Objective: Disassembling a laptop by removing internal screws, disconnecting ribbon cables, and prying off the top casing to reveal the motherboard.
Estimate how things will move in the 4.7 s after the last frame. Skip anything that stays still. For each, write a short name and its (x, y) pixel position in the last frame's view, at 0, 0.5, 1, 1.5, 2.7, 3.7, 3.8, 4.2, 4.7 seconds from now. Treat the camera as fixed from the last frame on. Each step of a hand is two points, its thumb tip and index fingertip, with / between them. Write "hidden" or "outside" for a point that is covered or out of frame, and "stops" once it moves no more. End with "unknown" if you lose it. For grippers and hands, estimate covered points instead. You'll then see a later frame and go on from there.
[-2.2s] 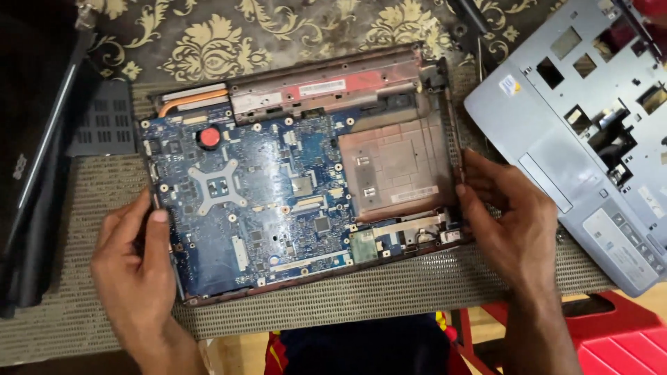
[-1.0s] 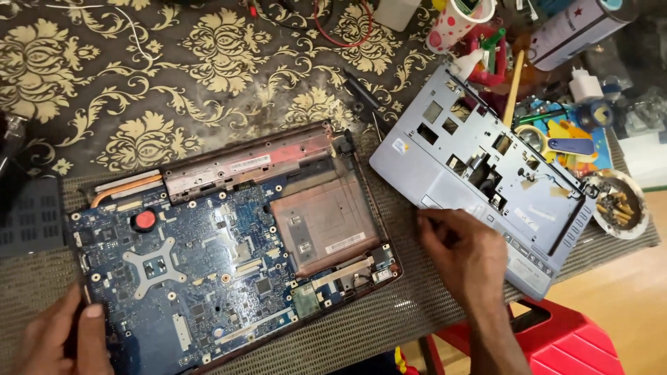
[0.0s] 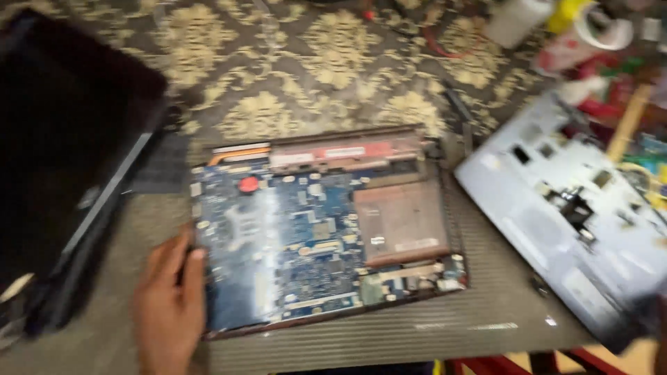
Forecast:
long metal tweezers: (467, 141) (467, 141) (467, 136) hidden (543, 343) (512, 324) (491, 319) (472, 274) (458, 262)
left hand: (197, 256)/(190, 229) (199, 254)/(188, 224) (201, 252)/(190, 223) (254, 351)/(179, 262) (256, 339)/(193, 266) stops
right hand: (641, 280)/(655, 268) (480, 136)/(481, 125) (465, 110)/(462, 80) (552, 227)/(529, 203) (581, 313)/(527, 304) (481, 322)/(470, 295) (454, 318)/(449, 298) (441, 277)/(431, 265) (420, 269)/(429, 258)

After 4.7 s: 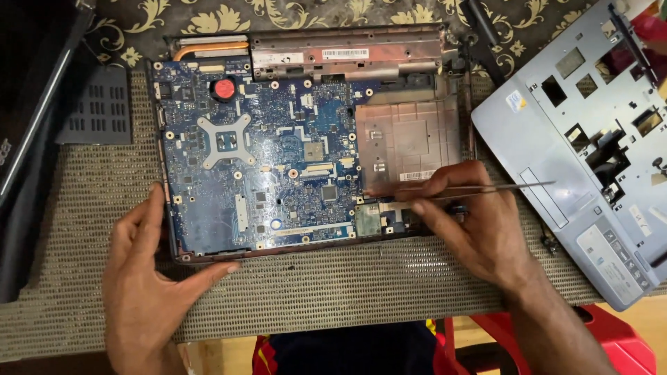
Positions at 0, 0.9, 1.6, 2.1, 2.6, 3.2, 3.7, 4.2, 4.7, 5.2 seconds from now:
long metal tweezers: (469, 192) (437, 197) (444, 194) (446, 194) (445, 206) (476, 214) (447, 199) (436, 203) (445, 197) (442, 190)
right hand: (423, 198)/(435, 186) (390, 208)/(407, 189) (403, 200)/(419, 186) (399, 208)/(412, 194) (395, 217)/(404, 204) (413, 228)/(406, 207) (393, 219)/(388, 202) (388, 222)/(388, 202) (396, 216)/(391, 199) (391, 207)/(388, 192)

